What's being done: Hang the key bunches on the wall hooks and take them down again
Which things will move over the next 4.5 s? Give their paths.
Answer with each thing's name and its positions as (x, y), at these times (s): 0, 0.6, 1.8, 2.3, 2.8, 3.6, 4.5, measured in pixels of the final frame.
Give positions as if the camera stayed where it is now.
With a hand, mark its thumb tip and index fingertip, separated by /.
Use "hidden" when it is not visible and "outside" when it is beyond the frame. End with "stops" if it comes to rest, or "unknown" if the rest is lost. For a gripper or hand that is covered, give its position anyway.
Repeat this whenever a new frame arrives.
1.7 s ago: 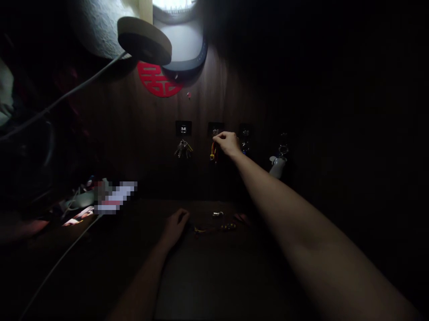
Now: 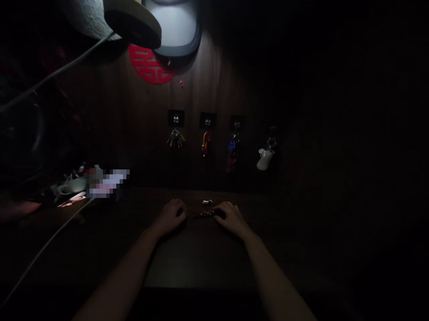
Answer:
small silver key: (207, 202) hidden (202, 205) (208, 203) (201, 205) hidden (210, 137)
beaded cord keychain: (206, 214) (198, 211) (186, 213) stops
left hand: (184, 213)/(187, 215) (195, 218)/(198, 205) (175, 191)/(175, 192) (176, 193)/(177, 197) (194, 208)/(194, 200) (190, 204)/(191, 200) (183, 198)/(185, 198)
right hand: (216, 216)/(212, 211) (204, 210)/(202, 212) (205, 210)/(202, 199) (209, 202)/(208, 198) (204, 206)/(204, 200) (199, 207)/(198, 208) (212, 133)/(213, 132)

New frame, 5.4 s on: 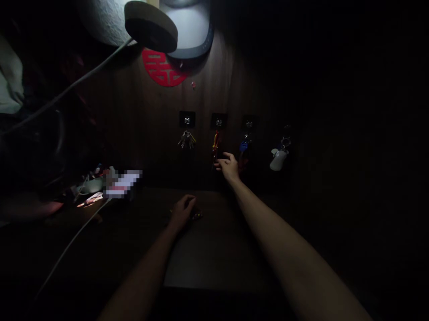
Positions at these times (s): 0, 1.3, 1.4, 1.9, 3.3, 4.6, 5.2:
beaded cord keychain: (196, 216) (191, 219) (191, 219) (200, 207) (202, 206) (214, 134) (229, 144)
left hand: (195, 198)/(197, 199) (187, 207)/(187, 204) (189, 204)/(189, 206) (197, 201)/(201, 199) (200, 202)/(199, 199) (196, 205)/(198, 203) (195, 206)/(197, 204)
right hand: (219, 159)/(223, 154) (200, 217)/(201, 215) (200, 219)/(202, 215) (209, 210)/(204, 205) (202, 214)/(200, 210) (215, 132)/(217, 129) (229, 139)/(229, 137)

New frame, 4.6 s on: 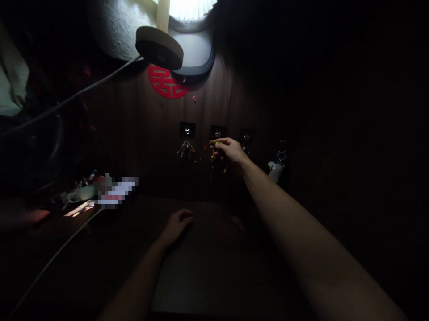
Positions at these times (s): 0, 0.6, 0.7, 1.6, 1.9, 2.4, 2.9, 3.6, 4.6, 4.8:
beaded cord keychain: (213, 146) (227, 156) (223, 164) (217, 171) stops
red-orange string keychain: (237, 223) (237, 223) (237, 223) (237, 223) (238, 223) (223, 219) (207, 222) (199, 219) (213, 218) (215, 215)
left hand: (192, 218)/(194, 216) (192, 219)/(194, 216) (192, 219)/(194, 216) (193, 219)/(194, 216) (194, 220)/(195, 217) (196, 222)/(198, 218) (203, 226)/(205, 221) (194, 209)/(194, 219) (214, 220)/(215, 216) (218, 217)/(219, 217)
right hand: (214, 144)/(216, 141) (227, 151)/(227, 150) (224, 159)/(224, 158) (232, 204)/(233, 200) (239, 214)/(239, 212) (224, 222)/(220, 219) (212, 217)/(210, 212) (208, 230)/(204, 217) (215, 213)/(213, 217) (219, 209)/(218, 212)

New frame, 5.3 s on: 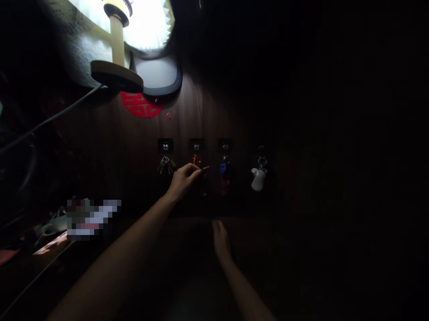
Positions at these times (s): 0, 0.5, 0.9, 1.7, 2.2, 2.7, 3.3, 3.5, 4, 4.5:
red-orange string keychain: (202, 169) (197, 156) (196, 172) stops
left hand: (202, 171)/(201, 173) (195, 153)/(195, 153) (192, 174)/(191, 166) (174, 261)/(179, 257) (178, 293)/(184, 294) unknown
right hand: (215, 220)/(211, 225) (214, 221)/(210, 227) (213, 221)/(209, 228) (209, 227)/(206, 233) (200, 278)/(201, 286) (214, 260)/(208, 236) (212, 237)/(214, 206) (210, 236)/(212, 205) (195, 240)/(195, 239) (197, 243)/(198, 251)

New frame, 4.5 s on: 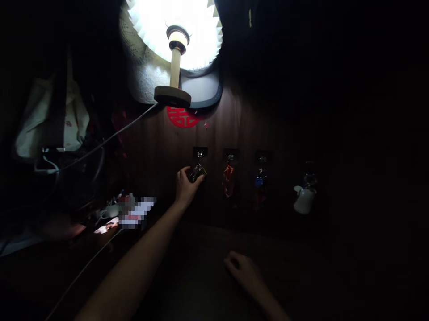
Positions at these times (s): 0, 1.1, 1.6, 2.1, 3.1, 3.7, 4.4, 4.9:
bunch of metal keys: (198, 172) (197, 163) hidden hidden hidden (168, 246) stops
yellow and red cord keychain: (228, 177) (228, 177) (228, 177) (230, 172) (199, 235) hidden hidden (195, 250)
red-orange string keychain: (228, 184) hidden hidden (230, 175) hidden hidden hidden hidden
key bunch with blue tag: (259, 182) (259, 182) (259, 182) (259, 182) (257, 185) (258, 177) (254, 167) (231, 204)
left hand: (201, 177)/(190, 170) (203, 168)/(195, 164) (183, 232)/(183, 225) (239, 181)/(224, 170) (205, 241)/(203, 231) (276, 175)/(269, 181) (274, 168)/(271, 172) (234, 233)/(230, 222)
right hand: (227, 259)/(227, 267) (210, 165)/(201, 156) (214, 182)/(205, 169) (246, 174)/(236, 166) (280, 187)/(265, 175) (283, 191)/(267, 183) (281, 173)/(265, 164) (328, 197)/(319, 182)

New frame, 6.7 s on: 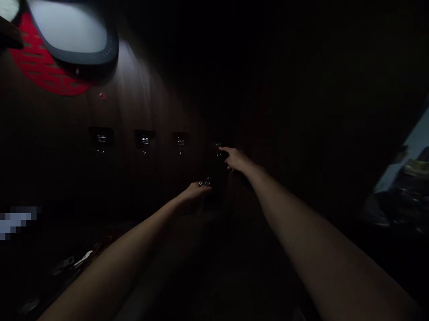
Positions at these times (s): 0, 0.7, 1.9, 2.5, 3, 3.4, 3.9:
key bunch with white-grey fob: (204, 186) (124, 275) stops
left hand: (212, 189)/(212, 189) (62, 297)/(80, 287) (70, 285)/(82, 260) (68, 284)/(81, 261) (58, 284)/(73, 266) stops
right hand: (227, 160)/(220, 148) (195, 243)/(185, 228) (187, 242)/(181, 232) (188, 245)/(180, 236) (187, 251)/(179, 241) stops

